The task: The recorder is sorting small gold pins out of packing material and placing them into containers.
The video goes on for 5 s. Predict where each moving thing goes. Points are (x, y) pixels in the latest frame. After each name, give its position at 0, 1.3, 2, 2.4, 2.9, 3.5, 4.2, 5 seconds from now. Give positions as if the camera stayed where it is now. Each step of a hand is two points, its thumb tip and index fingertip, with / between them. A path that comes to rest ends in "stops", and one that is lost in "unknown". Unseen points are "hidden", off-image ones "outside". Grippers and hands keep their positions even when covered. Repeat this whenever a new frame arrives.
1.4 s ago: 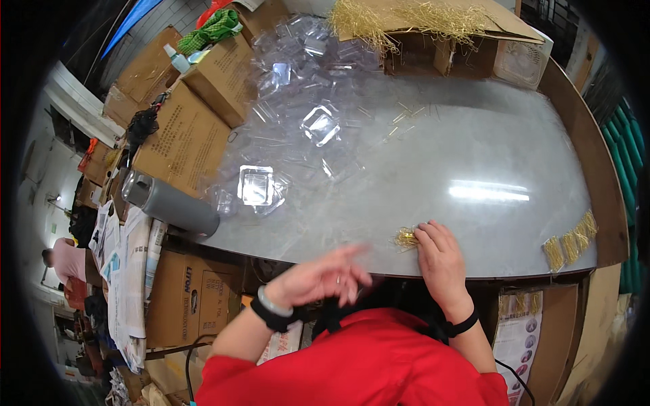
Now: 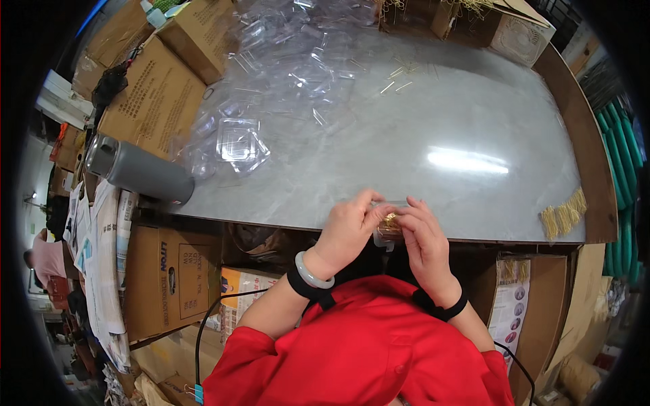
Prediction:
clear plastic blister tray: (388, 227) (409, 215) (342, 163) stops
small bundle of gold pins: (389, 222) (410, 213) (342, 163) stops
bunch of loose gold pins: (398, 78) (398, 78) (398, 78) (398, 78) (402, 102) (392, 106) (392, 106) (384, 140)
left hand: (389, 208)/(383, 197) (393, 232)/(395, 195) (366, 217)/(360, 184) (367, 221)/(358, 186) unknown
right hand: (402, 228)/(398, 217) (412, 211)/(415, 204) (422, 84)/(425, 65) (392, 58)/(401, 46) (406, 128)/(397, 104) (369, 63)/(366, 51) (400, 115)/(389, 104) (387, 167)/(373, 135)

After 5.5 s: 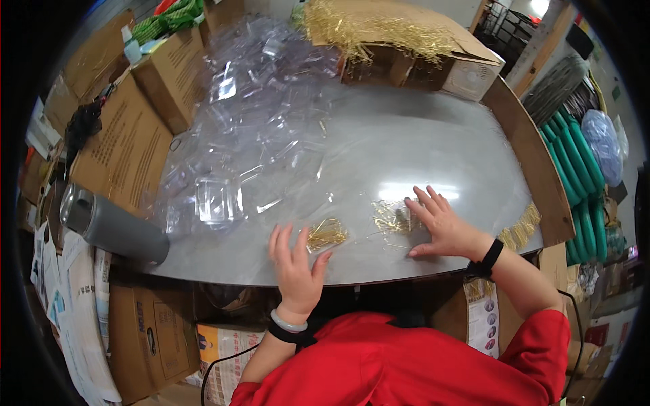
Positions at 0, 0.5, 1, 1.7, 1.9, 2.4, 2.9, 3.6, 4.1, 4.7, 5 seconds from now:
bunch of loose gold pins: (394, 219) (411, 221) (406, 229) (405, 233) (396, 238) (399, 250) (415, 249) (427, 239) (417, 240) (423, 247) (420, 250)
left hand: (325, 253)/(306, 230) (368, 266)/(352, 230) (381, 263)/(375, 226) (390, 265)/(387, 230) (387, 267)/(392, 235) (385, 267)/(376, 224) (391, 272)/(383, 229) (391, 262)/(392, 234) (384, 258)/(379, 219) (378, 262)/(385, 224) (377, 262)/(385, 223)
right hand: (411, 247)/(409, 202) (407, 250)/(415, 228) (410, 241)/(415, 224) (426, 210)/(431, 187) (404, 214)/(402, 188) (402, 270)/(389, 230) (410, 264)/(420, 235) (413, 243)/(417, 235) (400, 251)/(400, 237) (396, 255)/(410, 210) (386, 266)/(391, 232)

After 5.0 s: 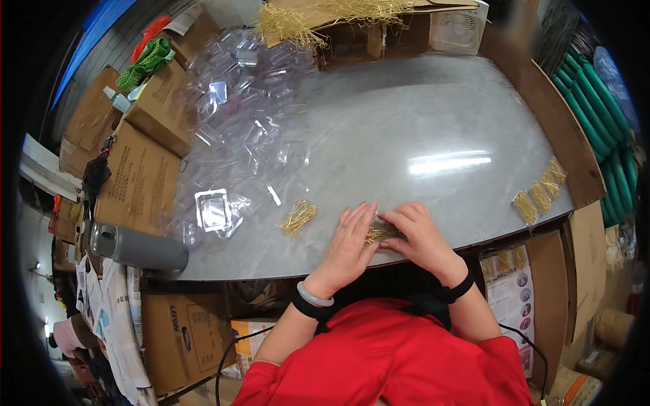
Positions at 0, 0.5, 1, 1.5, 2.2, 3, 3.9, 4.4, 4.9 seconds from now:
bunch of loose gold pins: (380, 232) (371, 232) (365, 234) (367, 234) (393, 231) (398, 228) (392, 232) stops
left hand: (374, 244)/(373, 204) (371, 247)/(362, 210) (361, 241)/(358, 217) (357, 252)/(352, 220) (383, 254)/(383, 211) (388, 244)/(391, 216) (389, 245)/(385, 212) stops
right hand: (384, 248)/(383, 212) (386, 244)/(384, 218) (388, 246)/(377, 235) (388, 247)/(379, 221) (393, 243)/(399, 205) (411, 235)/(403, 214) (402, 240)/(398, 213) (421, 242)/(419, 219) (415, 247)/(411, 229)

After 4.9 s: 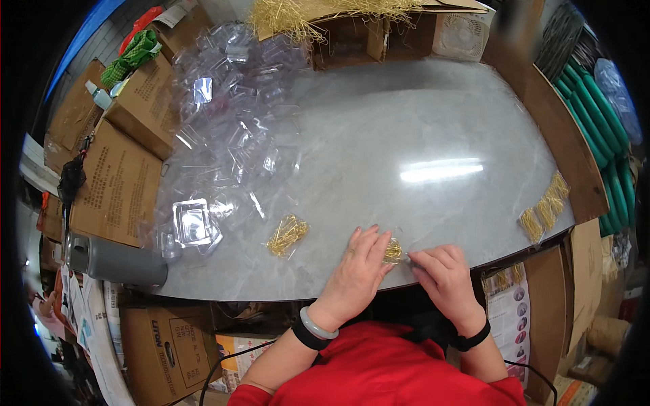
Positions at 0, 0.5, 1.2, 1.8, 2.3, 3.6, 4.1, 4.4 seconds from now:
bunch of loose gold pins: (392, 252) (392, 251) (397, 252) (385, 253) (376, 260) (382, 263) (385, 259) (387, 258)
left hand: (388, 265)/(387, 232) (387, 264)/(388, 232) (385, 263)/(389, 233) (366, 270)/(372, 214) (362, 267)/(369, 214) (374, 274)/(378, 237) (370, 269)/(372, 229) (372, 270)/(372, 230)
right hand: (417, 269)/(414, 250) (414, 237)/(397, 215) (407, 252)/(403, 232) (403, 273)/(391, 237) (384, 275)/(378, 252) (393, 271)/(387, 249) (388, 271)/(381, 239) (388, 270)/(389, 239)

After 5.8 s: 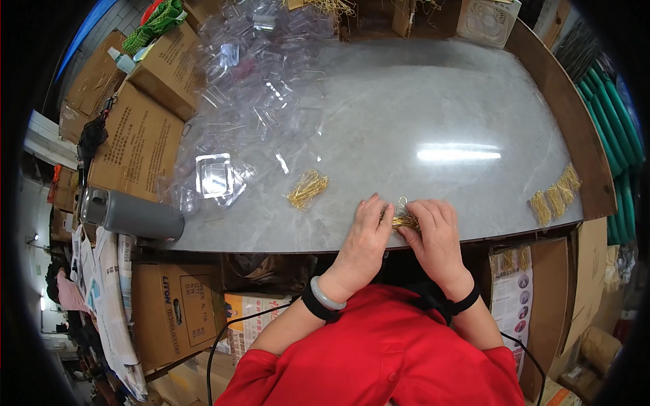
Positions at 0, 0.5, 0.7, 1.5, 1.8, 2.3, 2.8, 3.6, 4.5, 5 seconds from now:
clear plastic blister tray: (307, 189) (307, 189) (307, 189) (307, 189) (307, 189) (310, 190) (320, 240) (359, 279) (381, 224) (383, 226)
small bundle of gold pins: (307, 189) (307, 189) (307, 189) (307, 189) (307, 189) (310, 190) (318, 241) hidden hidden hidden
bunch of loose gold pins: (403, 219) (405, 222) (400, 222) (381, 225) (386, 222) (386, 226) (391, 226) (366, 271) (382, 222) (382, 225)
left hand: (379, 234)/(389, 205) (382, 234)/(393, 205) (384, 232)/(393, 203) (366, 238)/(359, 230) (378, 235)/(377, 226) (290, 202)/(295, 209) (299, 252)/(306, 257) (345, 278)/(348, 281) (362, 217)/(347, 202) (386, 243)/(374, 208)
right hand: (404, 228)/(410, 207) (405, 236)/(406, 206) (400, 236)/(395, 204) (404, 232)/(396, 212) (405, 234)/(396, 214) (406, 233)/(397, 218) (408, 231)/(407, 213) (383, 274)/(371, 261) (402, 220)/(390, 207) (401, 220)/(397, 200)

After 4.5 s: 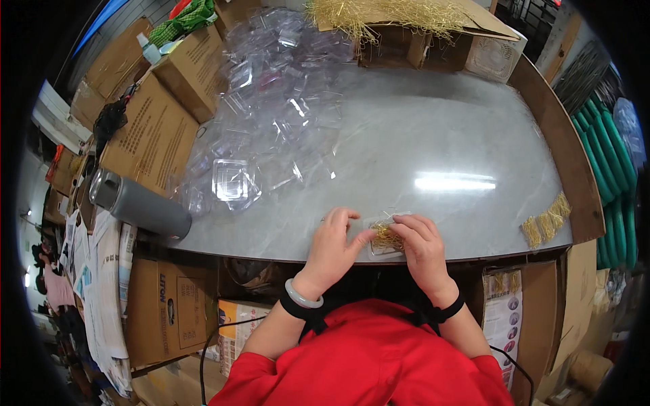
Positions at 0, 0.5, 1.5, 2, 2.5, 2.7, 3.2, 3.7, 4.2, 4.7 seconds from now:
clear plastic blister tray: (387, 239) (389, 241) (389, 237) (384, 237) (386, 237) (388, 234) (377, 245) (373, 229) (374, 221) (359, 211)
bunch of loose gold pins: (387, 238) (390, 238) (390, 235) (386, 235) (387, 235) (389, 232) (377, 244) (373, 228) (375, 221) (359, 211)
left hand: (368, 232)/(355, 218) (389, 258)/(380, 225) (387, 256)/(381, 220) (385, 252)/(376, 223) (386, 255)/(381, 227) (383, 255)/(379, 225) (359, 242)/(360, 204) (354, 225)/(354, 199) (372, 243)/(367, 211) (362, 239)/(354, 207)
right hand: (405, 237)/(396, 224) (405, 237)/(403, 218) (405, 228)/(404, 215) (403, 230)/(403, 217) (396, 232)/(400, 210) (394, 244)/(399, 214) (359, 273)/(375, 226) (366, 254)/(382, 209) (416, 164)/(425, 131) (341, 17)/outside

